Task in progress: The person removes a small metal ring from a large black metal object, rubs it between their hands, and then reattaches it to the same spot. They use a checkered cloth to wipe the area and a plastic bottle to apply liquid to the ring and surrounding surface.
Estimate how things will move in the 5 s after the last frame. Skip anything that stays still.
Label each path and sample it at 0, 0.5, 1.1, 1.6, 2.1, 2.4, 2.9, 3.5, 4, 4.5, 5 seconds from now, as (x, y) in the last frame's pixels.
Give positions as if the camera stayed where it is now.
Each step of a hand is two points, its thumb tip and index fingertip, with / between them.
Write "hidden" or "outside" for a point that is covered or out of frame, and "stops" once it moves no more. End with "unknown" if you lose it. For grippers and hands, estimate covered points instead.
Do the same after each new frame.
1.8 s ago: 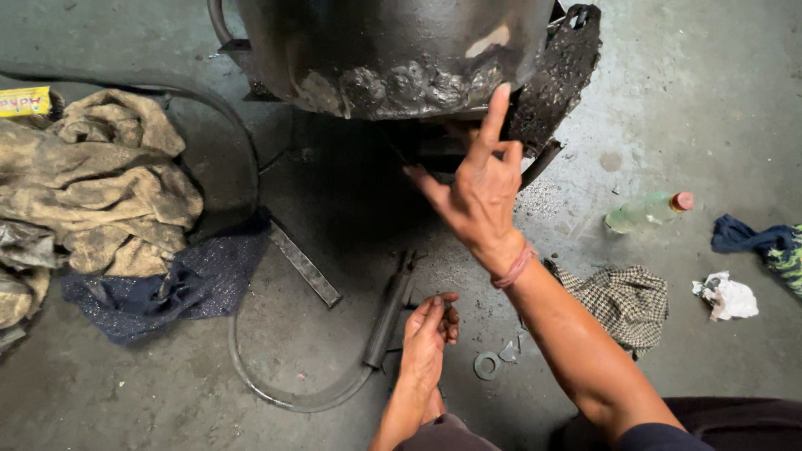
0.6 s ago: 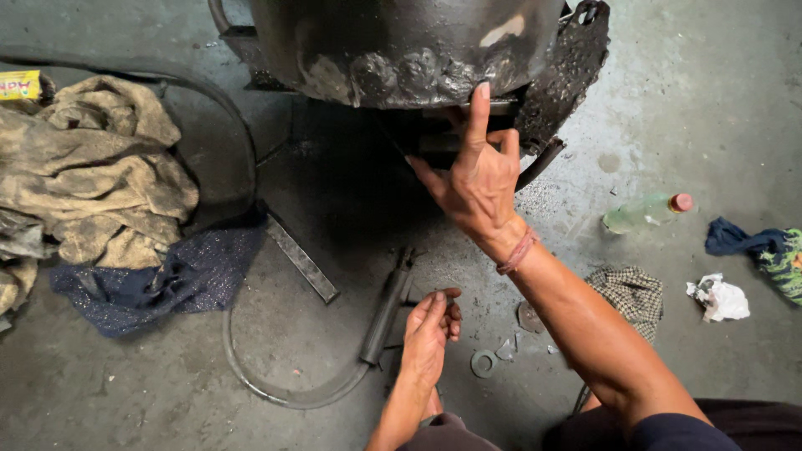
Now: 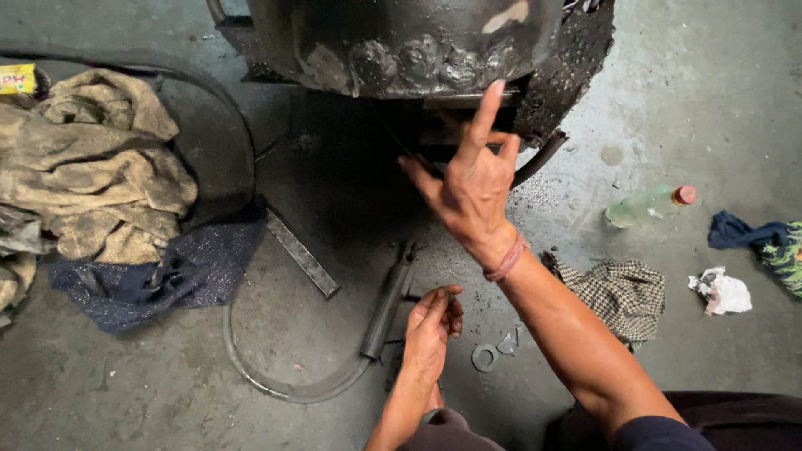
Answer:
checkered cloth: (618, 298) (618, 298) (618, 298) (618, 298) (618, 298) (618, 298) (588, 306) (550, 85) (534, 109) (530, 105) (515, 119)
small gray lump of putty: (451, 298) (450, 297) (451, 297) (451, 298) (451, 301) (446, 319) hidden hidden hidden hidden hidden
left hand: (441, 292)/(459, 293) (441, 292)/(457, 290) (442, 292)/(458, 288) (441, 293)/(457, 290) (440, 294)/(456, 292) (441, 314)/(456, 308) (462, 308)/(465, 298) (435, 293)/(446, 283) (439, 288)/(450, 279) stops
right hand: (409, 160)/(502, 92) (418, 144)/(535, 46) (535, 173)/(509, 110) (436, 169)/(543, 63) (404, 195)/(483, 86) (524, 241)/(508, 259) (609, 292)/(616, 293) (554, 85)/(578, 63) (533, 58)/(561, 50) (529, 48)/(562, 39) (541, 61)/(568, 55)

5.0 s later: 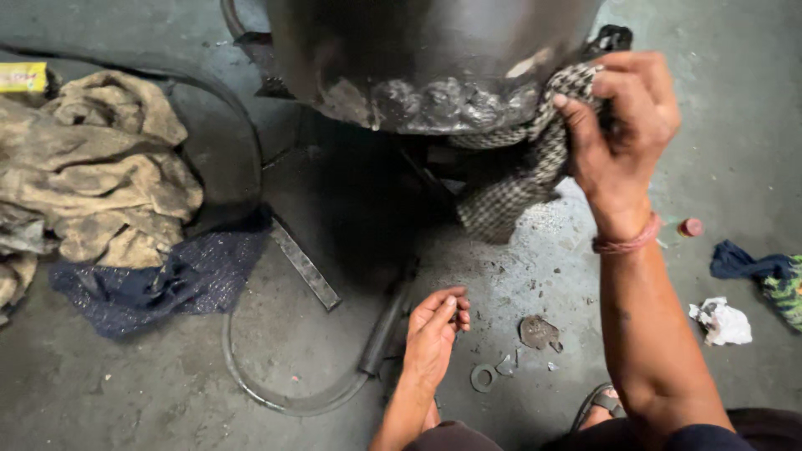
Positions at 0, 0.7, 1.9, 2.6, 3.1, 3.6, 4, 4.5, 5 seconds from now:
checkered cloth: (536, 150) (530, 153) (493, 166) (504, 164) (484, 176) (461, 174) (481, 169) (506, 142) (502, 152)
right hand: (562, 93)/(590, 90) (561, 96)/(581, 100) (518, 60)/(548, 73) (563, 65)/(570, 74) (519, 119)/(535, 129) (505, 111)/(526, 130) (527, 123)/(541, 126) (569, 56)/(578, 57) (560, 67)/(569, 73)

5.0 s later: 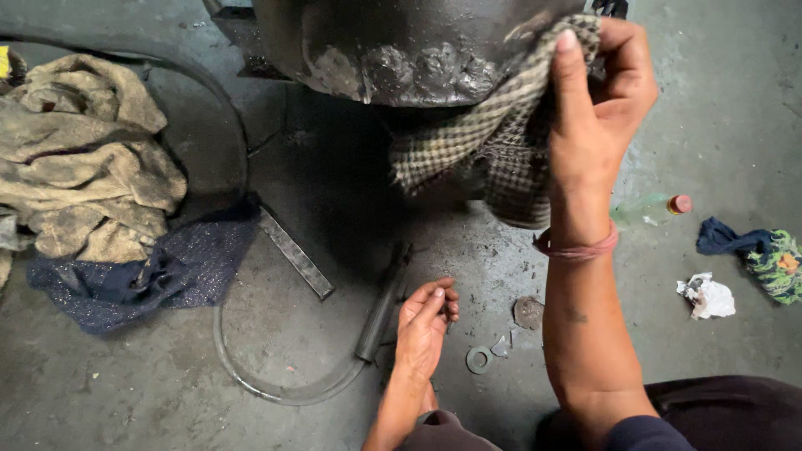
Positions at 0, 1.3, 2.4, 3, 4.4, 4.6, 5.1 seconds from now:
checkered cloth: (501, 132) (581, 291) stops
green plastic bottle with red cap: (648, 210) (648, 210) (608, 214) (617, 192) (627, 192) stops
left hand: (440, 293)/(450, 283) (437, 296)/(441, 279) (438, 289)/(440, 281) (453, 271)/(459, 263) (432, 292)/(445, 280) stops
right hand: (562, 41)/(571, 47) (624, 227)/(667, 207) (661, 205)/(654, 194) (634, 192)/(650, 177) (425, 146)/(528, 54) (424, 145)/(523, 49) (430, 137)/(542, 48)

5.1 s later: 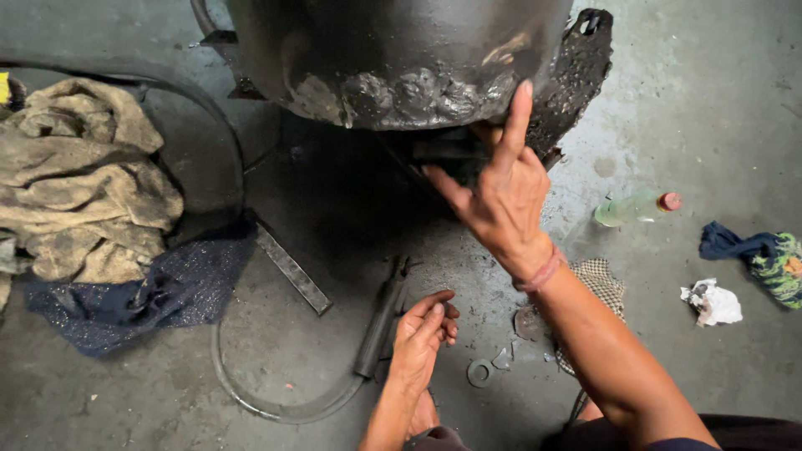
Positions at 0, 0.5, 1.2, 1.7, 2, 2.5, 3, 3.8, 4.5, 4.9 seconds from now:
left hand: (439, 307)/(452, 296) (436, 309)/(449, 296) (435, 308)/(448, 297) (435, 308)/(449, 297) (421, 295)/(441, 292) (451, 266)/(449, 250) (426, 259)/(474, 226) (392, 266)/(423, 193) (386, 261)/(411, 174) (390, 250)/(420, 197)
right hand: (432, 165)/(540, 84) (427, 166)/(514, 105) (412, 147)/(529, 77) (417, 148)/(533, 80) (412, 192)/(513, 130) (519, 212)/(546, 193) (456, 246)/(478, 187) (451, 268)/(472, 202) (484, 292)/(468, 180) (425, 247)/(444, 177)

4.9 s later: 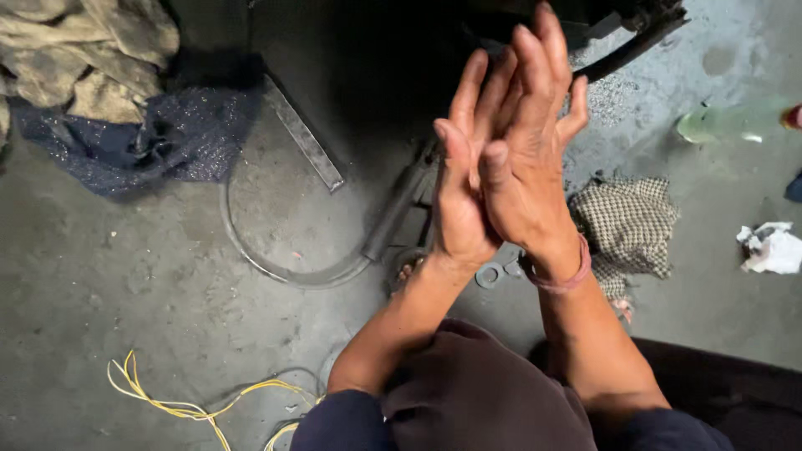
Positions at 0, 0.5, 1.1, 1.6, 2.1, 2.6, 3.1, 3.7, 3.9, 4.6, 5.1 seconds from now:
small gray lump of putty: hidden (485, 154) (528, 106) (552, 80) (582, 5) outside outside (625, 2) outside outside outside
left hand: (437, 128)/(486, 60) (451, 111)/(473, 59) (520, 126)/(514, 80) (544, 95)/(539, 54) (563, 28)/outside (582, 6)/outside outside outside outside outside outside
right hand: (485, 129)/(532, 27) (526, 117)/(596, 70) (531, 120)/(593, 87) (552, 90)/(620, 39) (571, 47)/outside (595, 14)/outside outside (638, 8)/outside outside outside (528, 22)/outside

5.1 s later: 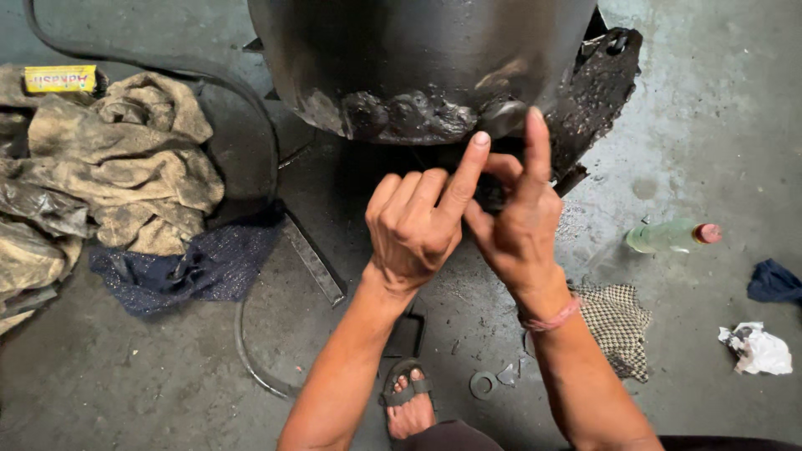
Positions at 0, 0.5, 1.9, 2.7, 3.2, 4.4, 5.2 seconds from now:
left hand: (455, 181)/(480, 133) (447, 186)/(448, 152) (430, 244)/(430, 219) (441, 251)/(442, 227) (440, 249)/(441, 225) (467, 161)/(446, 140) (401, 250)/(394, 227)
right hand: (468, 193)/(550, 124) (460, 192)/(552, 113) (449, 138)/(565, 102) (462, 160)/(565, 96) (456, 171)/(545, 67) (485, 189)/(541, 154) (422, 139)/(540, 111)

